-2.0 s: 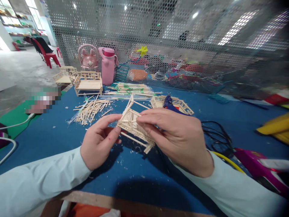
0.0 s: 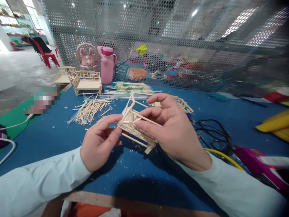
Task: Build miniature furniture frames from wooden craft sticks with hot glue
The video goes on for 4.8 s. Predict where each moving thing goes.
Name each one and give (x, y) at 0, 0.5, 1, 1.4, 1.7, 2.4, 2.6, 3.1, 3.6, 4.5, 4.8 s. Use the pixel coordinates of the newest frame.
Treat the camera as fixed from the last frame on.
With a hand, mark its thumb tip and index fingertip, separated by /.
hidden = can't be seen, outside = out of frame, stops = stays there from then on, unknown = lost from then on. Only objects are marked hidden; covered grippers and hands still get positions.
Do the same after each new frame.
miniature wooden stick chair frame: (136, 125) (136, 125) (136, 125) (136, 124) (137, 124) (140, 123) (140, 123) (140, 123) (141, 123) (141, 124) (143, 126)
left hand: (122, 129)/(124, 119) (122, 128)/(124, 118) (122, 129)/(124, 118) (122, 129)/(124, 119) (121, 130)/(124, 121) (119, 122)/(116, 103) (121, 122)/(118, 105) (123, 126)/(120, 115) (124, 131)/(122, 117) (128, 136)/(120, 116) (127, 137)/(120, 118)
right hand: (135, 121)/(148, 103) (135, 119)/(146, 103) (136, 119)/(147, 103) (136, 118)/(147, 103) (136, 118)/(146, 103) (136, 116)/(142, 95) (134, 115)/(141, 94) (134, 117)/(138, 94) (135, 116)/(140, 94) (148, 118)/(145, 123) (147, 122)/(149, 125)

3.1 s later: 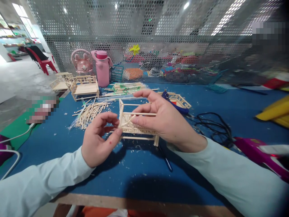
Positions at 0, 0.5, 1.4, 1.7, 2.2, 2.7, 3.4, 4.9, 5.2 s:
blue hot glue gun: (175, 105) (175, 105) (175, 105) (175, 105) (175, 105) (175, 105) (175, 105) (166, 102) (167, 103)
left hand: (121, 129)/(117, 118) (122, 133)/(119, 119) (126, 138)/(117, 119) (126, 139)/(117, 121) (124, 139)/(117, 123) (123, 135)/(115, 122) (116, 160)/(113, 137) (100, 127)/(104, 129) (120, 142)/(114, 139)
right hand: (129, 119)/(132, 96) (131, 118)/(134, 96) (144, 119)/(142, 123) (143, 123)/(145, 125) (218, 78)/(225, 79) (201, 101)/(200, 97) (183, 156)/(172, 135) (168, 104)/(165, 98) (167, 110)/(165, 100)

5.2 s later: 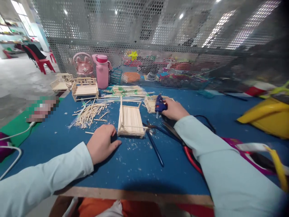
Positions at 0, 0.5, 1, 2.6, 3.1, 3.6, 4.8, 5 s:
blue hot glue gun: (161, 105) (194, 89) (173, 117) (180, 115) (175, 116) hidden (194, 102) (177, 99)
left hand: (118, 141)/(112, 138) (118, 123)/(107, 127) (118, 128)/(105, 132) (119, 128)/(104, 132) (118, 128)/(104, 133) (118, 128)/(105, 132) stops
right hand: (161, 112)/(159, 103) (186, 95)/(176, 98) (171, 123)/(169, 133) (174, 123)/(167, 127) (168, 125)/(161, 121) unknown

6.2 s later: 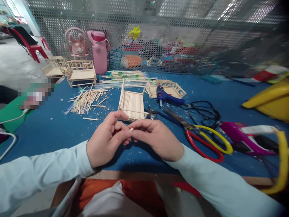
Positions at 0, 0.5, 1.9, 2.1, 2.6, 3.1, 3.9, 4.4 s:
miniature wooden stick chair frame: (132, 104) (132, 104) (132, 106) (132, 106) (132, 107) (133, 107) (131, 108) (126, 110)
short wooden stick piece: (131, 130) (138, 123) (129, 117) (129, 118) (129, 117) (129, 118) hidden hidden
left hand: (132, 131)/(126, 121) (119, 120)/(114, 113) (125, 121)/(124, 119) (125, 121)/(124, 118) (125, 120)/(124, 118) (125, 120)/(124, 119) (118, 109)/(120, 110) (133, 84)/(137, 90)
right hand: (129, 132)/(125, 130) (135, 123)/(136, 125) (130, 116)/(129, 119) (130, 116)/(130, 118) (129, 116)/(129, 118) (131, 116)/(129, 118) (137, 109)/(135, 107) (149, 108)/(143, 103)

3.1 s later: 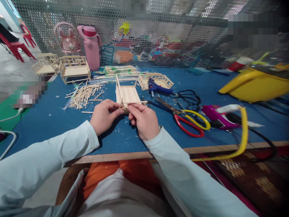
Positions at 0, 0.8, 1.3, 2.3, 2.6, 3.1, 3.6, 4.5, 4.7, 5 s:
miniature wooden stick chair frame: (129, 96) (128, 95) (124, 96) (135, 89) (136, 87) (139, 84) (141, 80) stops
left hand: (123, 110)/(121, 109) (116, 98)/(117, 100) (129, 73)/(132, 78) (127, 96)/(130, 93) (139, 102)/(145, 94) (150, 98)/(150, 89) (149, 87)/(149, 88) (148, 82)/(148, 91) stops
right hand: (128, 105)/(126, 107) (133, 97)/(130, 96) (144, 94)/(138, 91) (139, 109)/(138, 113) (154, 109)/(148, 109) (165, 84)/(153, 70) (163, 90)/(145, 82) (161, 96)/(142, 89) stops

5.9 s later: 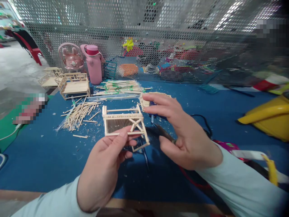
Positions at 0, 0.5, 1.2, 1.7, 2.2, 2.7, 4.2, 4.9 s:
miniature wooden stick chair frame: (125, 125) (124, 124) (124, 125) (119, 125) (122, 128) (120, 126) (118, 125) (117, 124)
left hand: (133, 126)/(136, 127) (134, 126)/(139, 128) (136, 126)/(140, 128) (109, 120)/(118, 126) (113, 110)/(110, 126) (110, 124)/(112, 136) (118, 120)/(116, 137) (119, 120)/(115, 138)
right hand: (159, 133)/(140, 112) (143, 146)/(133, 119) (137, 151)/(132, 120) (144, 113)/(133, 107) (141, 126)/(137, 117) (117, 119)/(117, 129) (120, 126)/(123, 136) (121, 126)/(125, 136)

